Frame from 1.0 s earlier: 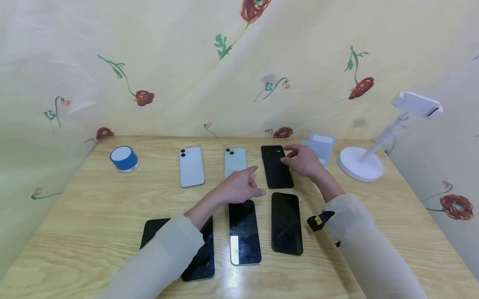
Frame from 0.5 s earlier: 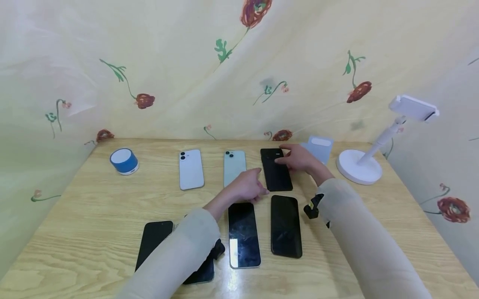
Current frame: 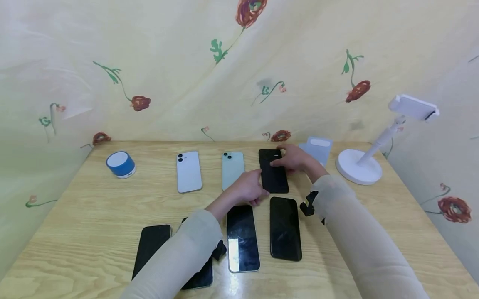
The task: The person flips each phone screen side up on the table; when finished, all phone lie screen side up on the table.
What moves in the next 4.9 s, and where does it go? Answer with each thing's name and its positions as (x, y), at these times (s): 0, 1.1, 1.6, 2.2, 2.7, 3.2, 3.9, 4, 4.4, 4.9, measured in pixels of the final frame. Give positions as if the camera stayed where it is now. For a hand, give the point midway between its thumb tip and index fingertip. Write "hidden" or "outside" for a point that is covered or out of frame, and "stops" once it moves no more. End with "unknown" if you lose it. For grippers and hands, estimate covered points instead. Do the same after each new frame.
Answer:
black smartphone: (274, 171) (274, 173) (274, 174) (274, 169) (271, 168) (264, 170) (266, 169) (267, 170) (272, 173) (277, 176)
left hand: (273, 181) (273, 180) (273, 182) (276, 181) (285, 180) (282, 184) (277, 172) (274, 171) (273, 170) (279, 174)
right hand: (282, 155) (284, 155) (285, 156) (285, 149) (280, 153) (276, 163) (278, 166) (279, 166) (283, 167) (288, 171)

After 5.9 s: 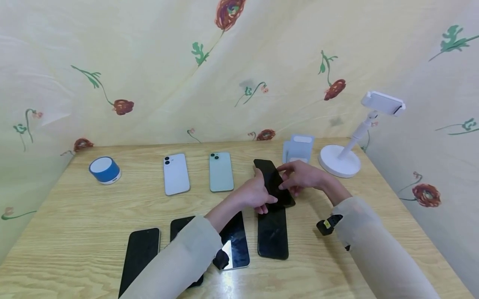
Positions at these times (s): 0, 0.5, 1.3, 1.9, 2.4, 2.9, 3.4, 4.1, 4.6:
black smartphone: (274, 184) (287, 192) (266, 172) (260, 171) stops
left hand: (273, 182) (286, 189) (268, 171) (263, 176) (262, 171) (224, 172) (219, 181) stops
right hand: (286, 179) (297, 182) (279, 169) (275, 167) (279, 160) (249, 149) (238, 158) stops

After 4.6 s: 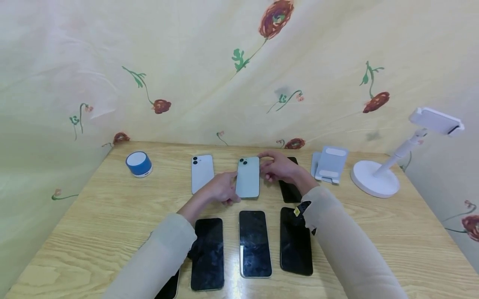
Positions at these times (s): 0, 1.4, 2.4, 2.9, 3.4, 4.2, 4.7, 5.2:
left hand: (246, 186) (254, 169) (245, 176) (247, 180) (243, 176) (203, 180) (202, 180) (207, 181)
right hand: (267, 163) (255, 165) (258, 171) (262, 171) (260, 162) (221, 162) (220, 160) (216, 159)

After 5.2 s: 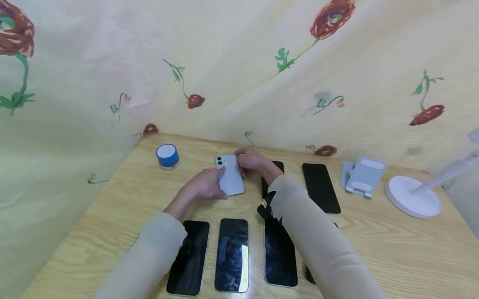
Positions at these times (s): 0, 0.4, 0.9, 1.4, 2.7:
left hand: (234, 181) (235, 182) (236, 183) (242, 175) (235, 170)

